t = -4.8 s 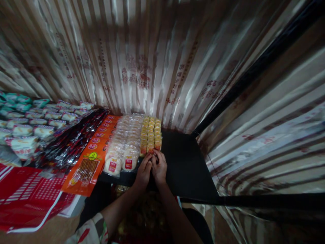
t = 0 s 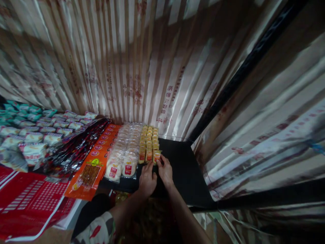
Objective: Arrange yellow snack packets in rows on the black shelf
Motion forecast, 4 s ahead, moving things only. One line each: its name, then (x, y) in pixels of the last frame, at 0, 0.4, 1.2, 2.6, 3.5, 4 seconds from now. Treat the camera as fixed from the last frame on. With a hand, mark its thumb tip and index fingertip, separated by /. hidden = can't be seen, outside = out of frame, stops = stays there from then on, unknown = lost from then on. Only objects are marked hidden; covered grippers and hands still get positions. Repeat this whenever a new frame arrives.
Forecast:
left hand: (153, 174)/(153, 163) (150, 175)/(152, 163) (155, 170)/(157, 162) (149, 170)/(152, 163) (149, 172)/(147, 159) (151, 170)/(150, 159)

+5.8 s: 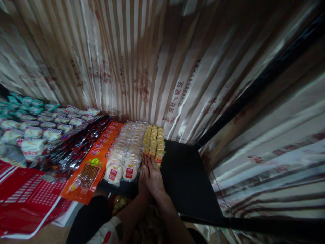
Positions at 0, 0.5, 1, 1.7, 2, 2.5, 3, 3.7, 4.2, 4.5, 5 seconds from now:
right hand: (145, 166)/(146, 156) (144, 165)/(146, 156) (156, 170)/(155, 161) (161, 166)/(158, 157) (161, 166)/(158, 158) (162, 167)/(159, 160) unknown

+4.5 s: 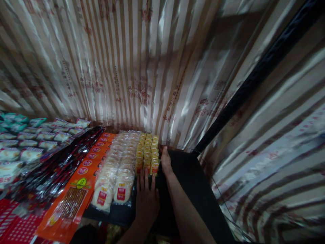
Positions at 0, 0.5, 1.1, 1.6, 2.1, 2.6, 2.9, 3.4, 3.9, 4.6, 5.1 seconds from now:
left hand: (157, 189)/(155, 174) (157, 189)/(155, 175) (155, 188)/(154, 173) (154, 188)/(150, 173) (153, 187)/(146, 172) (150, 187)/(146, 172) (149, 189)/(146, 173) (150, 189)/(149, 176) (150, 191)/(150, 178) outside unknown

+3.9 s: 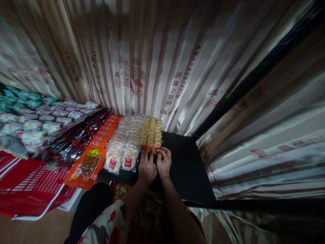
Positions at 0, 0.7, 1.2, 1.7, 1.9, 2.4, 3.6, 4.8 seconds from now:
yellow snack packet: hidden hidden hidden hidden hidden hidden (143, 191) (144, 152)
left hand: (152, 163)/(154, 153) (123, 210)/(128, 205) unknown
right hand: (162, 153)/(157, 151) (139, 209)/(134, 203) (138, 192)/(136, 186) unknown

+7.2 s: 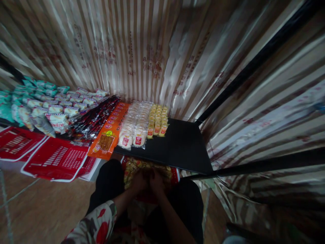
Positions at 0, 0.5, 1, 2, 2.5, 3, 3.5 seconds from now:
yellow snack packet: hidden hidden (145, 174) (161, 158) (161, 136) (157, 133) (158, 133)
right hand: (153, 175)/(150, 168) (152, 175)/(149, 166) (151, 175)/(149, 170) (162, 160)/(163, 156) (163, 138)/(163, 133) (161, 137)/(161, 133) (160, 141)/(158, 136)

